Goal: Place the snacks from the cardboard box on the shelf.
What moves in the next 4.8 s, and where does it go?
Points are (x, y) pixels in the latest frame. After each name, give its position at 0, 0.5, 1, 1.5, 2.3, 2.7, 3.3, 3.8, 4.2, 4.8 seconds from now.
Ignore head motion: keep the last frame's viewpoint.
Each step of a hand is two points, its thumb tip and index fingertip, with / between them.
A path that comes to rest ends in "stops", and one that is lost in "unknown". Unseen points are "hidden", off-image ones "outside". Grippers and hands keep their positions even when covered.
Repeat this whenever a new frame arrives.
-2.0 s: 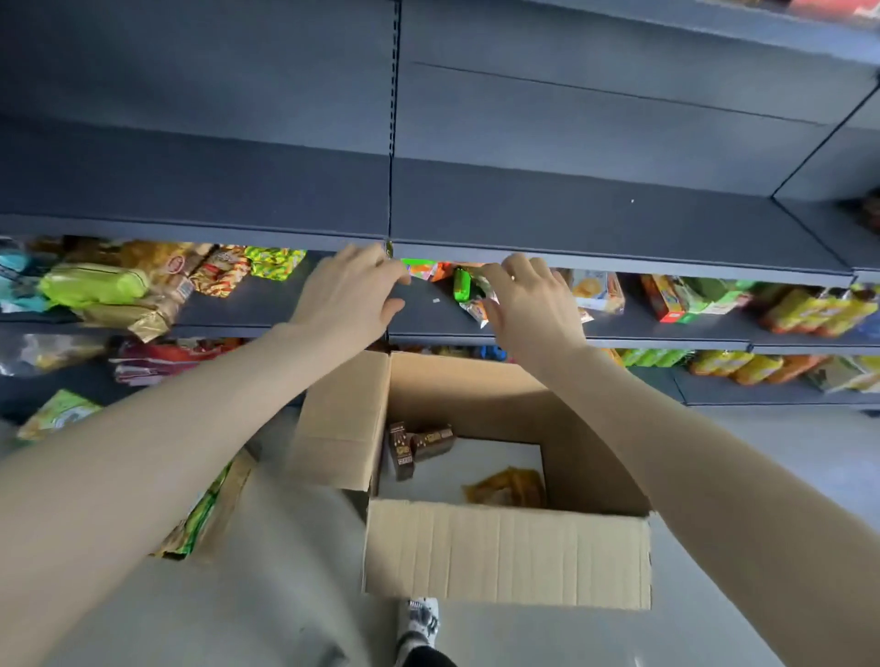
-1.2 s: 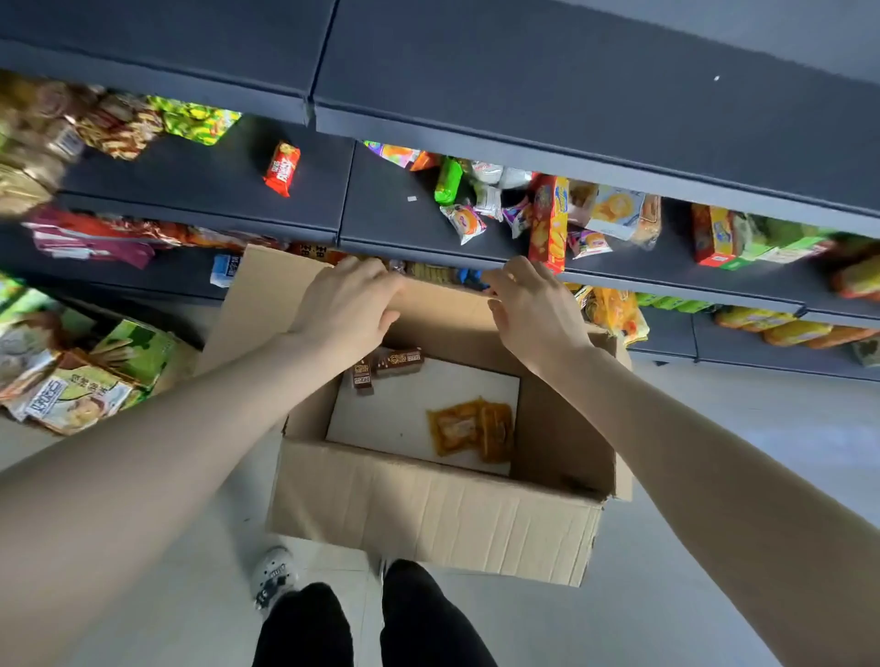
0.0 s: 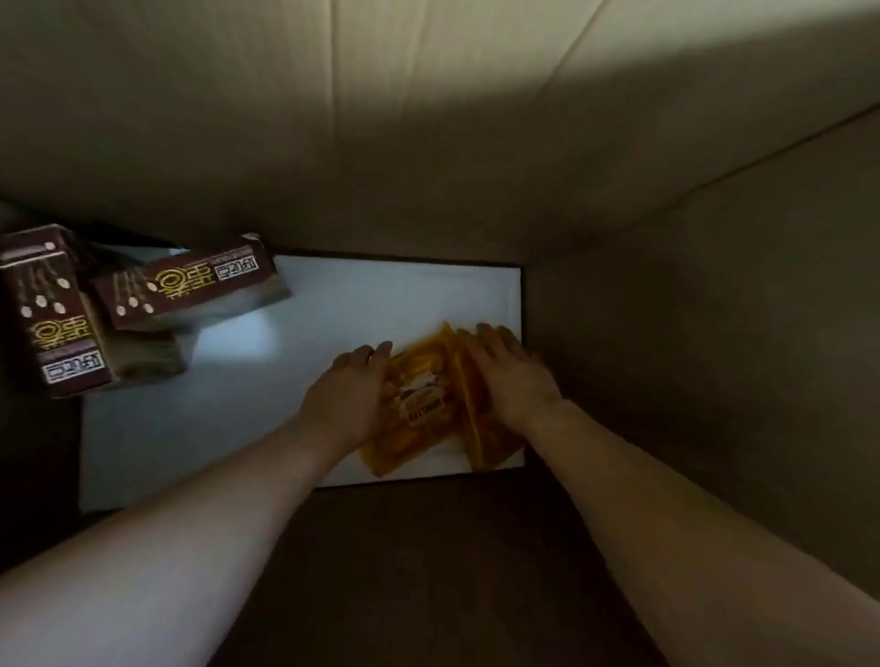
yellow pack of small cakes: (413, 403) (411, 415) (226, 371) hidden hidden hidden hidden hidden hidden hidden
yellow pack of small cakes: (484, 410) (481, 427) (451, 427) hidden hidden hidden hidden hidden hidden hidden
left hand: (400, 401)/(386, 337) (399, 431)/(389, 385) (219, 375)/(146, 330) unknown
right hand: (483, 409)/(462, 327) (472, 427)/(474, 385) (451, 373)/(500, 346) unknown

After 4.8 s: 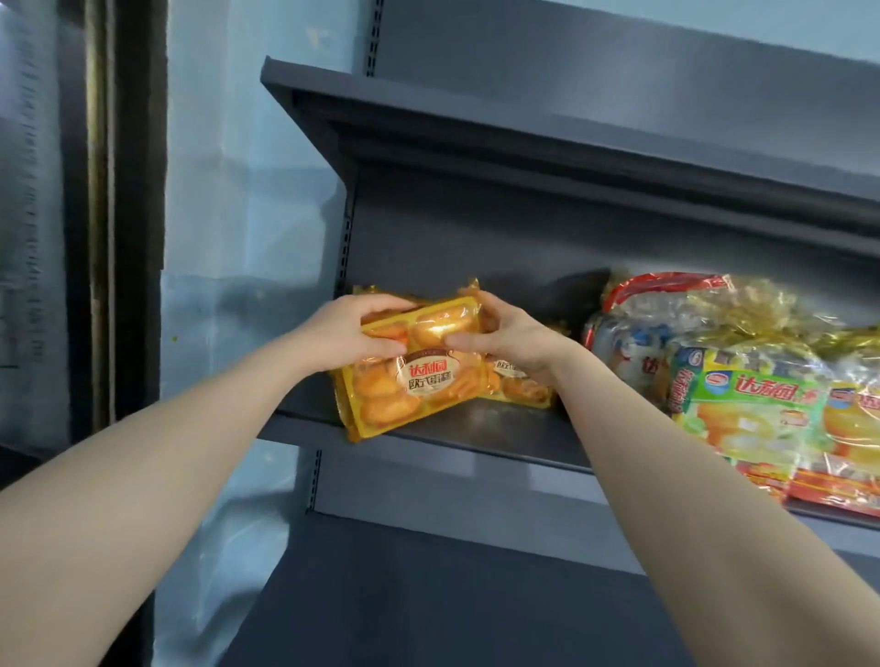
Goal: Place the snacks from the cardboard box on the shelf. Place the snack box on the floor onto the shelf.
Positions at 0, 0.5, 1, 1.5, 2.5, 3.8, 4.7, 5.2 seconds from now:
yellow pack of small cakes: (415, 367) (517, 375) (505, 361) (509, 366) hidden hidden hidden hidden
left hand: (410, 347)/(418, 304) (411, 370)/(407, 338) (408, 396)/(418, 357) (444, 393)/(447, 368) outside outside outside outside
right hand: (444, 336)/(460, 301) (555, 358)/(587, 342) (483, 401)/(510, 339) (539, 411)/(533, 357) outside outside outside outside

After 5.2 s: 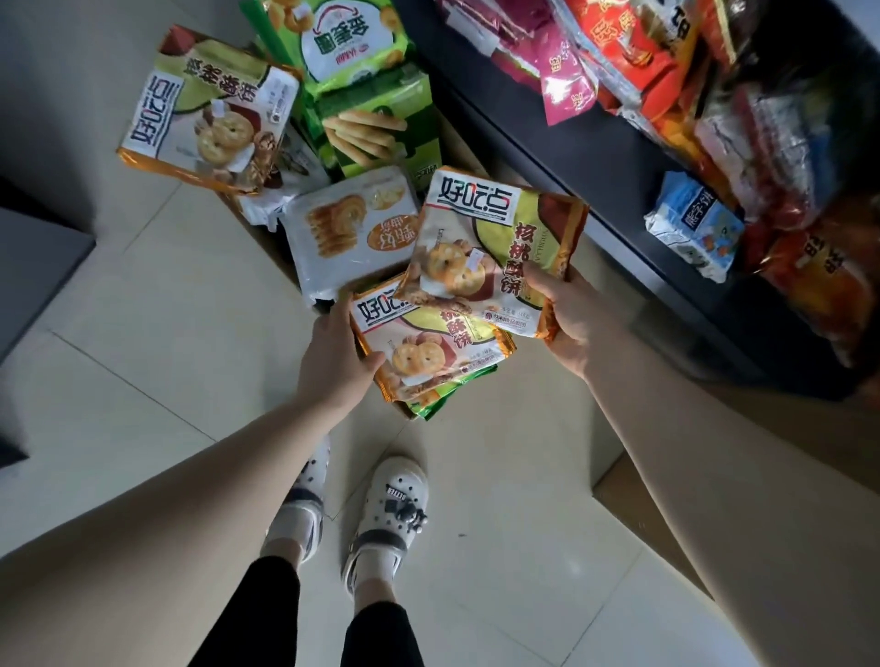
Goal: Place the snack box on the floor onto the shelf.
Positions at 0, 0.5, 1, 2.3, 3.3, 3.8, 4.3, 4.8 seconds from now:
orange-edged walnut cookie pack: (492, 253) (499, 258) outside hidden hidden hidden hidden hidden
orange-edged walnut cookie pack: (429, 340) (429, 347) (311, 232) hidden hidden hidden hidden hidden
left hand: (386, 356)/(356, 297) (409, 341)/(391, 308) (269, 207)/(245, 124) unknown
right hand: (517, 273)/(516, 262) (521, 278)/(521, 268) outside unknown

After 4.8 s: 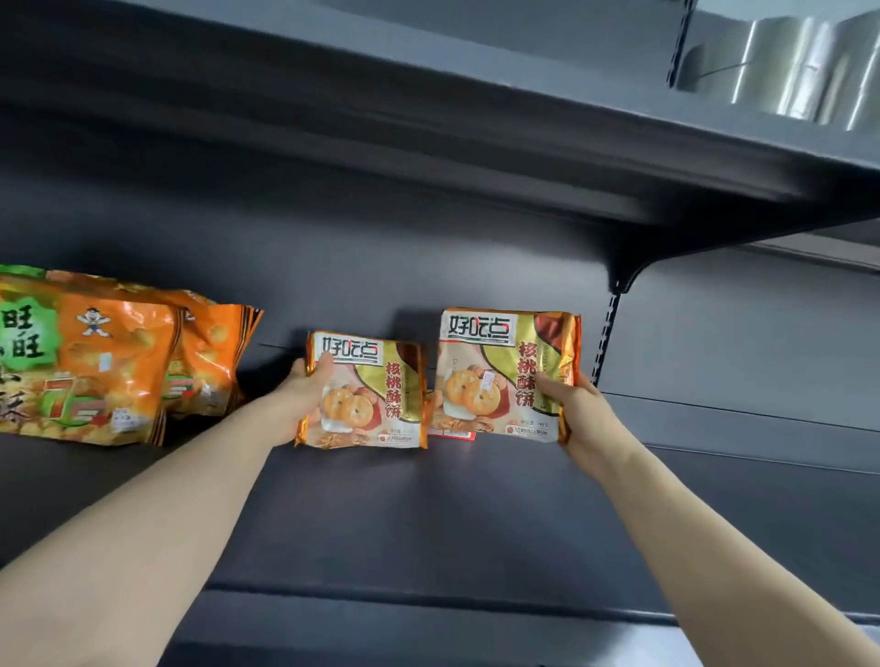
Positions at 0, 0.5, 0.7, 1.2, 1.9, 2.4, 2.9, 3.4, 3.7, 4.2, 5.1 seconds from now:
orange-edged walnut cookie pack: (505, 374) (466, 368) (445, 369) (451, 378) (348, 390) (333, 372) (333, 372) (333, 372) hidden hidden hidden
orange-edged walnut cookie pack: (364, 391) (359, 376) (313, 368) (343, 376) (373, 332) (390, 342) (390, 342) hidden hidden hidden hidden
long red snack box: (443, 424) (515, 434) (527, 431) (527, 431) (527, 431) (527, 431) (527, 431) hidden hidden hidden hidden
left hand: (325, 349)/(316, 359) (338, 334)/(333, 339) (279, 329)/(271, 327) (319, 360)/(309, 336) (284, 372)/(293, 378) (295, 399)/(294, 377) outside/(104, 612) unknown
right hand: (529, 380)/(531, 367) (490, 375)/(491, 363) (464, 373)/(467, 361) (459, 376)/(462, 362) (368, 391)/(390, 382) (393, 403)/(402, 384) (285, 570)/(295, 534) unknown

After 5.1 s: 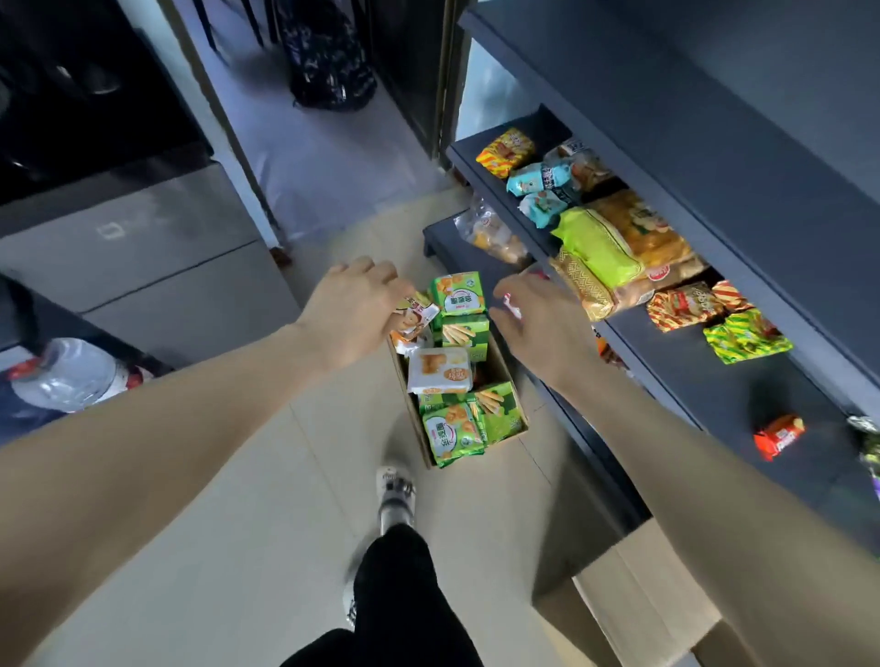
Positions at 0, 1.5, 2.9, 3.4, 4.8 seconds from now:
orange-edged walnut cookie pack: (410, 320) (418, 331) (484, 353) (467, 361) (493, 419)
green ring biscuit pack: (458, 293) (458, 293) (466, 295) (442, 306) (421, 303)
left hand: (393, 319)/(400, 292) (396, 336)/(401, 321) (459, 305)/(455, 274) (436, 310)/(434, 305) (420, 293)/(465, 253)
right hand: (498, 309)/(501, 300) (421, 322)/(424, 336) (486, 349)/(495, 360) (481, 347)/(494, 367) (488, 458)/(554, 438)

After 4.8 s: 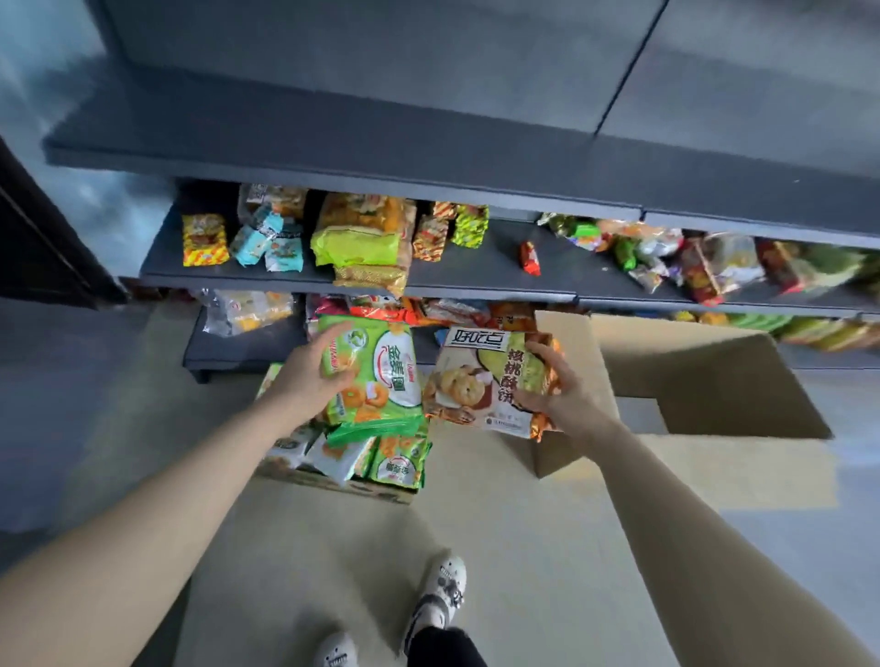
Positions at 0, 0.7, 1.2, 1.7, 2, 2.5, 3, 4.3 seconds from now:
orange-edged walnut cookie pack: (488, 381) outside outside outside outside outside outside outside
green ring biscuit pack: (369, 377) outside outside outside outside outside outside outside
left hand: (360, 372)/(356, 318) outside outside outside outside outside outside outside
right hand: (511, 400)/(521, 351) outside outside outside outside outside outside outside

